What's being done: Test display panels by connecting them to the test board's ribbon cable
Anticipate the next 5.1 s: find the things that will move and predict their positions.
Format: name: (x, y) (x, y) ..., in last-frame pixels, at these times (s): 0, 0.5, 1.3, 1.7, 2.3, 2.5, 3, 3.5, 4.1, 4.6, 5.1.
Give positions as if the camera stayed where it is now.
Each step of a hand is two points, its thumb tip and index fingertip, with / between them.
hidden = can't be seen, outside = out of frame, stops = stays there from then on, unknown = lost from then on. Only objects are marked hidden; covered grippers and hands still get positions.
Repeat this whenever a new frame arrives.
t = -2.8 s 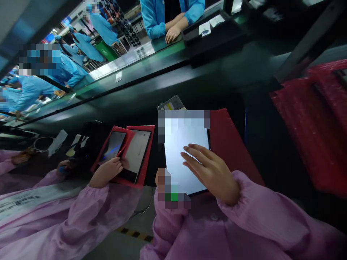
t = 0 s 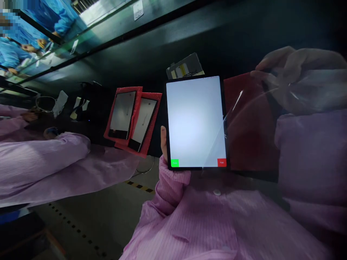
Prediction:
display panel with silver back: hidden hidden (208, 129) (230, 128) (229, 129) (229, 129) (266, 129) (242, 124) (242, 121) stops
orange ribbon cable: hidden hidden hidden (211, 91) (211, 91) (211, 91) (211, 91) (211, 91) (216, 118) (216, 116) (167, 115)
clear protective film: (244, 119) (244, 115) (216, 123) hidden hidden hidden hidden hidden hidden hidden hidden
right hand: (283, 64)/(291, 86) (247, 86)/(248, 83) (229, 107)/(214, 97) (244, 103)/(221, 91) (245, 102)/(223, 93) (244, 102)/(223, 94) (278, 119)/(272, 98) (266, 119)/(270, 103) (231, 150)/(225, 148) (233, 150)/(227, 149) (280, 146)/(275, 151)

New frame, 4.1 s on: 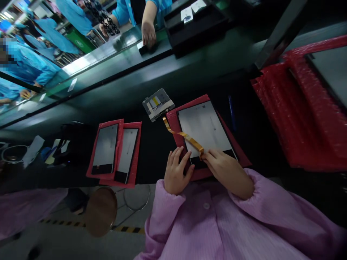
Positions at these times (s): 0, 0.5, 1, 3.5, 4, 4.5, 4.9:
display panel with silver back: (105, 149) (105, 149) (105, 149) (108, 147) (100, 153) (199, 144) (216, 128)
red bubble wrap sleeve: (105, 150) (105, 150) (105, 150) (109, 149) (105, 155) (197, 149) (219, 130)
orange ribbon cable: (184, 135) (184, 133) (146, 140) (176, 147) stops
left hand: (193, 165)/(191, 151) (194, 163)/(192, 151) (168, 148)/(170, 146) (95, 173)/(94, 174) (89, 176)/(90, 173) unknown
right hand: (206, 159)/(202, 158) (207, 158)/(203, 159) (237, 147)/(236, 151) (222, 146)/(217, 144) (221, 145)/(217, 144) (212, 151)/(205, 148) (226, 128)/(220, 124)

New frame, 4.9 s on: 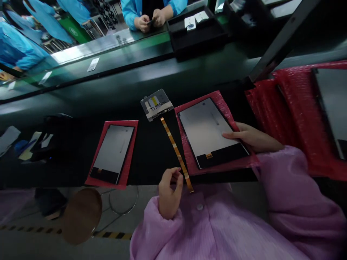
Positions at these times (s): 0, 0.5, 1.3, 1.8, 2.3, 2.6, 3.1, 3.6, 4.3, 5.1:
display panel with silver back: (211, 133) (203, 133) stops
red bubble wrap sleeve: (214, 135) (205, 135) stops
blue pen: hidden hidden (261, 109) (223, 164) (272, 144) (233, 151) (249, 150) (174, 135) (134, 150) (151, 145)
blue pen cap: hidden hidden hidden (206, 180) (166, 170) (165, 158) (120, 185) (142, 171) (145, 174) (144, 178)
left hand: (183, 176)/(184, 171) (196, 182)/(196, 165) (194, 181)/(194, 166) (210, 183)/(217, 178) (165, 169)/(171, 180) (167, 159)/(168, 153) (124, 180)/(125, 172) (143, 174)/(140, 165) (146, 178)/(145, 167) (143, 180)/(150, 169)
right hand: (223, 133)/(216, 129) (233, 122)/(236, 115) (245, 127)/(240, 129) (212, 173)/(207, 177) (252, 135)/(246, 142) (214, 145)/(219, 154) (225, 141)/(227, 148) (141, 146)/(144, 144) (122, 161)/(128, 161) (129, 161)/(144, 161)

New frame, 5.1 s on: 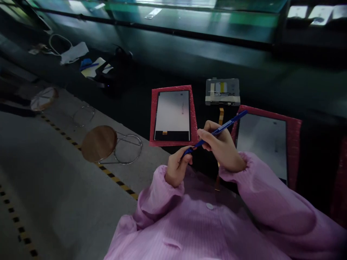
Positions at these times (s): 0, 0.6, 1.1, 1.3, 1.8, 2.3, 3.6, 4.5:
orange ribbon cable: (221, 123) (221, 123) (221, 123) (221, 123) (239, 147) (278, 135) (251, 137) (246, 136)
blue pen: (221, 129) (255, 160) (204, 113) (206, 115) (205, 118) stops
left hand: (190, 153)/(194, 148) (230, 170)/(227, 179) (203, 123)/(202, 115) (207, 126)/(204, 121) (217, 177)/(210, 186) (244, 167)/(238, 169) (238, 178)/(240, 174) (239, 178)/(240, 175)
right hand: (197, 130)/(208, 138) (229, 159)/(205, 160) (288, 151)/(293, 141) (285, 159)/(293, 148) (288, 163)/(292, 152) (250, 160)/(241, 161) (248, 166)/(248, 167) (249, 166)/(245, 167)

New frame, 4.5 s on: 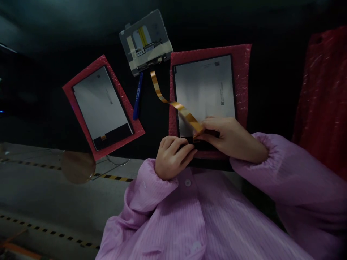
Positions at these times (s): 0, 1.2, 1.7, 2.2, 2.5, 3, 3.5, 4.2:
display panel with silver back: (205, 99) (205, 99) (205, 99) (205, 99) (205, 99) (205, 99) (215, 112) (204, 104)
left hand: (194, 150)/(193, 147) (194, 150)/(198, 143) (195, 149)/(198, 141) (195, 149)/(197, 140) (147, 122)/(149, 111) (130, 65)/(128, 52) (125, 70)/(127, 60) (165, 158)/(173, 150)
right hand: (199, 134)/(195, 137) (200, 134)/(196, 138) (199, 135)/(194, 136) (205, 128)/(194, 118) (222, 106)/(216, 94) (220, 106)/(217, 93) (230, 120)/(232, 102) (216, 165)/(232, 129)

